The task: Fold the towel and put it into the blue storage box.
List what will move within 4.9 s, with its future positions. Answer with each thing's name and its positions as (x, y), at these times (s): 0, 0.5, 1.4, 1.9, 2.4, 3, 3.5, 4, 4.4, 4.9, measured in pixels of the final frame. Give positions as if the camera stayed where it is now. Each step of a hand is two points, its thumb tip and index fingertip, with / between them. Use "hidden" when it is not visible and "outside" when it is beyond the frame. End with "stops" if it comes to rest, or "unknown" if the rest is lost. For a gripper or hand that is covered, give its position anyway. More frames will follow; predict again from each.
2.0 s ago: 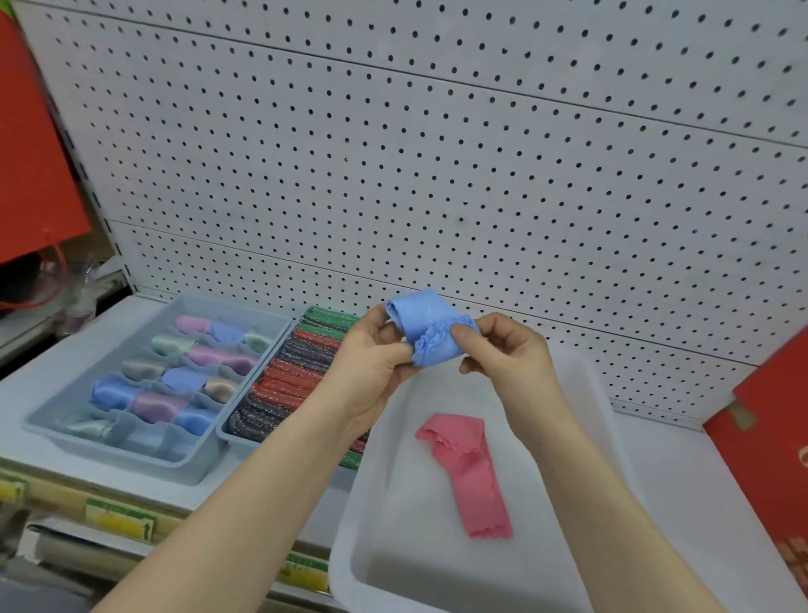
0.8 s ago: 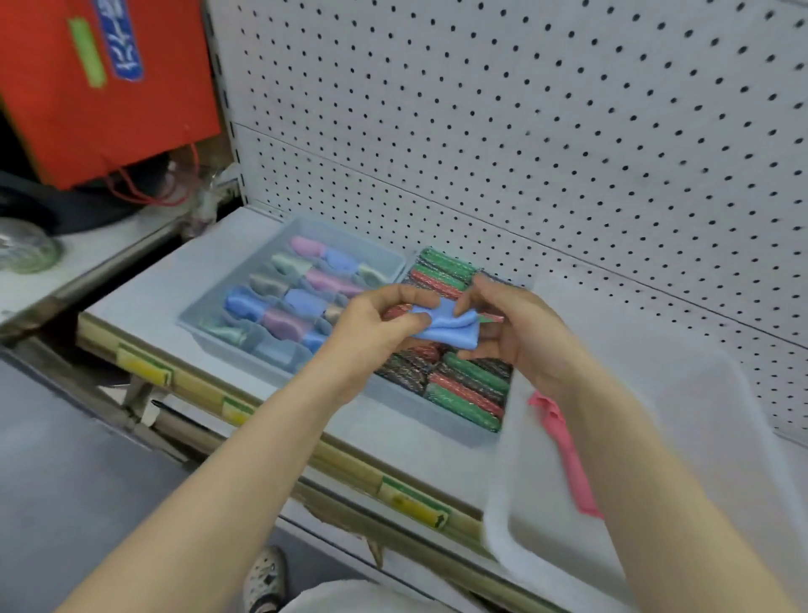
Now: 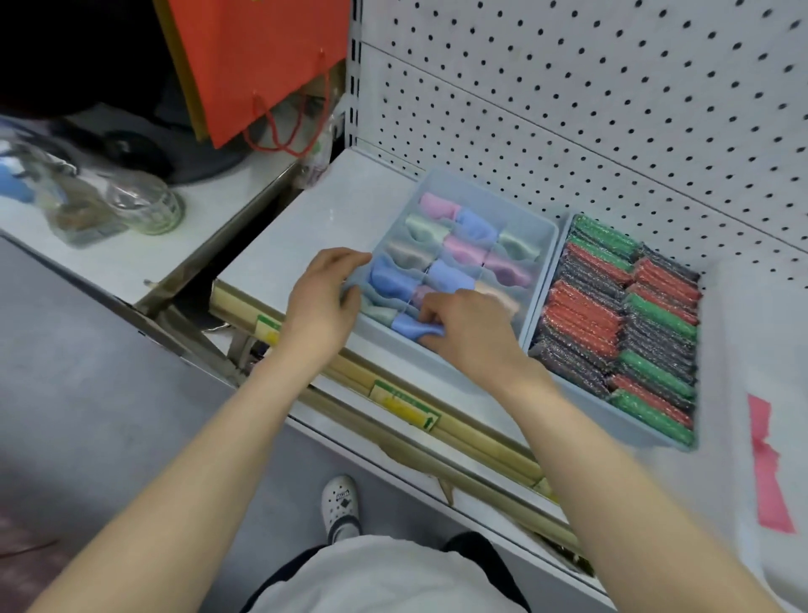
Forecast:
pink towel: (766, 461) (766, 461) (755, 457) (782, 458) outside outside outside outside outside outside
left hand: (351, 286)/(363, 255) (369, 284)/(398, 262) (756, 425)/(764, 414) (768, 416)/(782, 395) outside outside outside outside outside outside
right hand: (422, 332)/(428, 326) (527, 316)/(516, 310) (785, 401)/(764, 400) outside outside outside outside outside outside outside

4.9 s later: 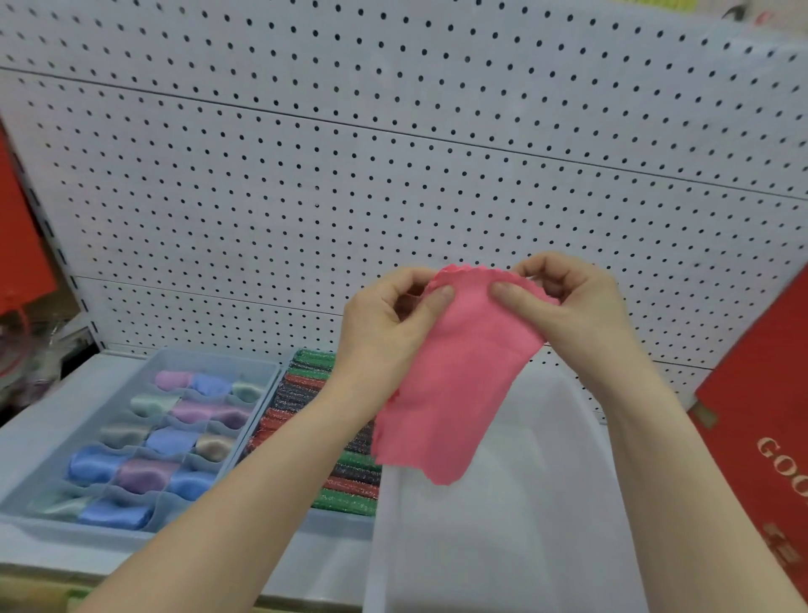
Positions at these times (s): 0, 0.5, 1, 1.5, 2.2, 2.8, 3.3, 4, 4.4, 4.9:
pink towel: (452, 372) (459, 367) (466, 366) (436, 360) (409, 346) (447, 356) (439, 370) (414, 335) (442, 365) (441, 379)
left hand: (454, 288)/(457, 289) (479, 283)/(476, 289) (434, 276)/(472, 289) (446, 321)/(443, 307) (405, 278)/(415, 277) (423, 351)/(431, 336) (419, 331)/(426, 327) (410, 352)/(412, 343) (431, 347)/(425, 340) (409, 353)/(426, 343)
right hand: (494, 287)/(505, 292) (479, 270)/(474, 267) (468, 301)/(459, 275) (486, 287)/(490, 282) (412, 369)/(414, 349) (449, 341)/(440, 322) (474, 328)/(452, 300) (433, 370)/(424, 327) (448, 340)/(443, 338) (456, 362)/(451, 366)

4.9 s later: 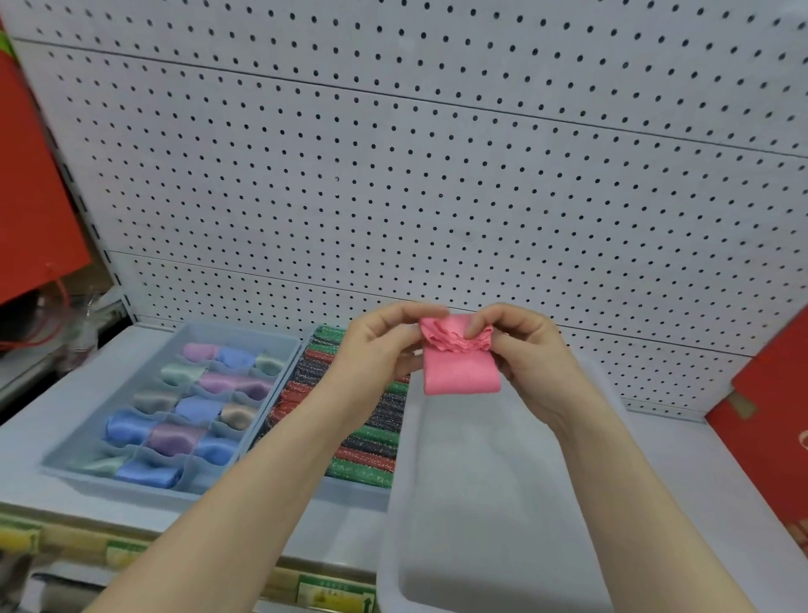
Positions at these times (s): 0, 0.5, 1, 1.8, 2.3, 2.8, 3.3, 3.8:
pink towel: (460, 355) (398, 368) (269, 378) (210, 480) (199, 485) (208, 490) stops
left hand: (427, 327)/(445, 317) (385, 361)/(383, 347) (245, 376)/(243, 360) (133, 438)/(157, 431) (132, 445)/(153, 441) (195, 365)/(212, 360) (229, 363)/(233, 362) (165, 380)/(179, 367)
right hand: (476, 338)/(470, 341) (403, 362)/(392, 342) (263, 351)/(263, 362) (198, 466)/(204, 457) (175, 473)/(188, 474) (258, 354)/(255, 351) (261, 355)/(258, 352) (239, 356)/(234, 354)

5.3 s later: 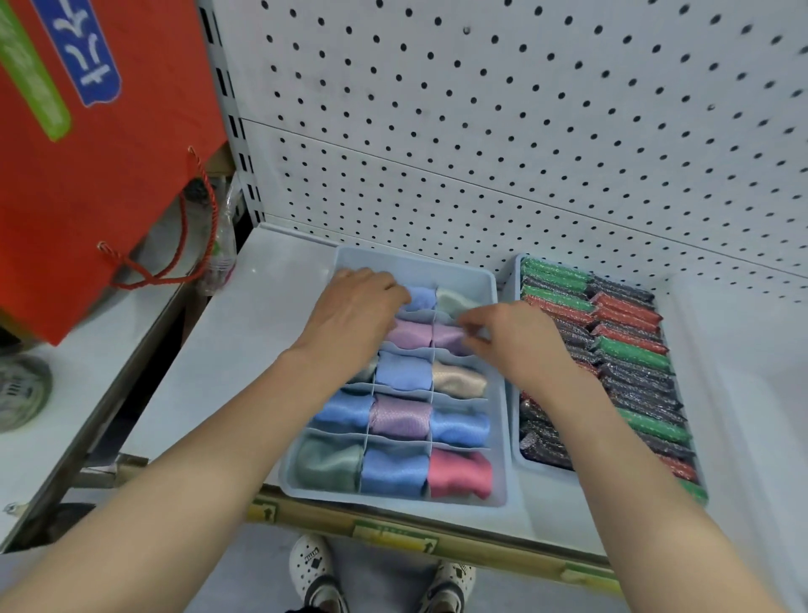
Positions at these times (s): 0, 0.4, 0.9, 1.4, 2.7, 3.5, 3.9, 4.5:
left hand: (376, 328)/(393, 310) (418, 329)/(416, 323) (415, 382)/(419, 372) (406, 368)/(404, 370) (350, 413)/(353, 400) (389, 418)/(390, 411) (403, 449)/(411, 429) (398, 468)/(405, 453)
right hand: (458, 340)/(461, 330) (447, 342)/(451, 326) (445, 382)/(451, 375) (463, 399)/(464, 382) (408, 418)/(412, 409) (460, 449)/(460, 421) (453, 439)/(454, 419) (440, 473)/(439, 450)

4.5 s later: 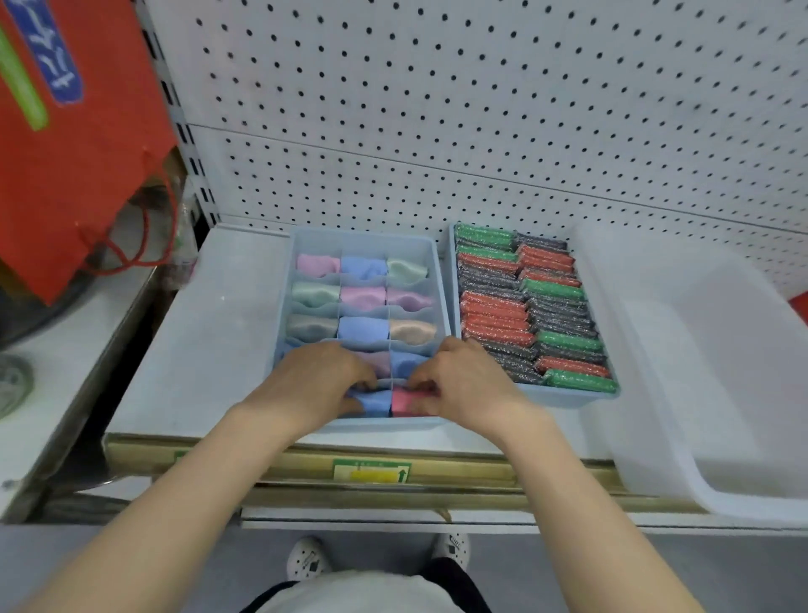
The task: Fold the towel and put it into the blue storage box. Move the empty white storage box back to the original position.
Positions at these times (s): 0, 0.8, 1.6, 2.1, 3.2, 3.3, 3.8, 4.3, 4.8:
white plastic storage box: (707, 373) (707, 373) (707, 373) (707, 373) (707, 373) (707, 373) (707, 373) (707, 373) (686, 394)
blue divided storage box with rolled towels: (362, 329) (362, 329) (362, 329) (362, 329) (370, 300) (369, 300) (368, 297) (383, 306) (383, 306)
left hand: (366, 400)/(371, 389) (513, 267)/(495, 233) (521, 287)/(507, 246) (532, 340)/(516, 295) (446, 388)/(410, 357) (446, 392)/(415, 356) (466, 384)/(426, 360) (682, 342)/(634, 293) (721, 412)/(692, 402)
right hand: (401, 397)/(399, 382) (524, 261)/(522, 249) (533, 277)/(538, 251) (541, 317)/(540, 288) (513, 336)/(509, 309) (513, 336)/(508, 309) (504, 330)/(502, 305) (741, 299)/(746, 260) outside

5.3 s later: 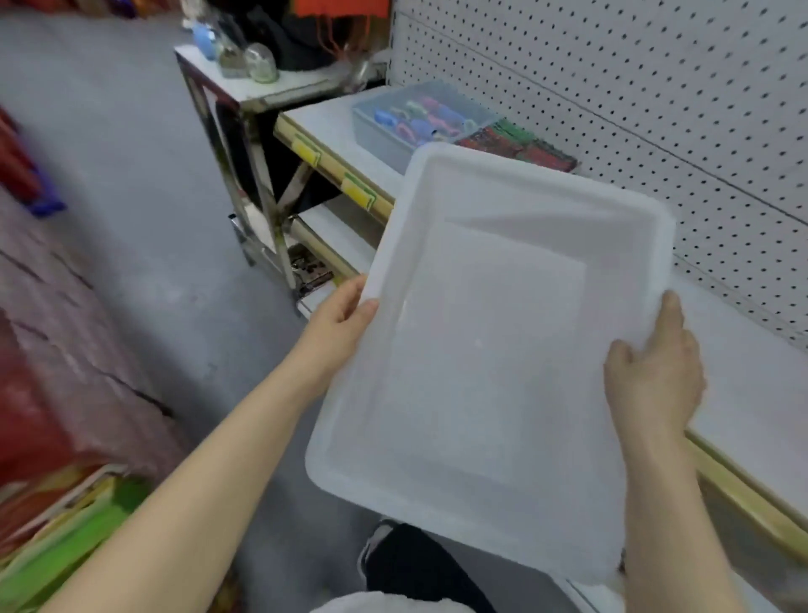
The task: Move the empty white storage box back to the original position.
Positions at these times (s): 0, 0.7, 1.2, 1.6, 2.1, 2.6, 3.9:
white plastic storage box: (492, 354) (252, 341) (150, 230) (68, 137) (16, 55) outside outside
left hand: (374, 299)/(385, 280) (127, 347)/(109, 321) (28, 231)/outside outside outside outside outside
right hand: (631, 343)/(678, 296) (318, 267)/(320, 239) (190, 157)/(189, 138) (103, 72)/(104, 62) outside outside outside

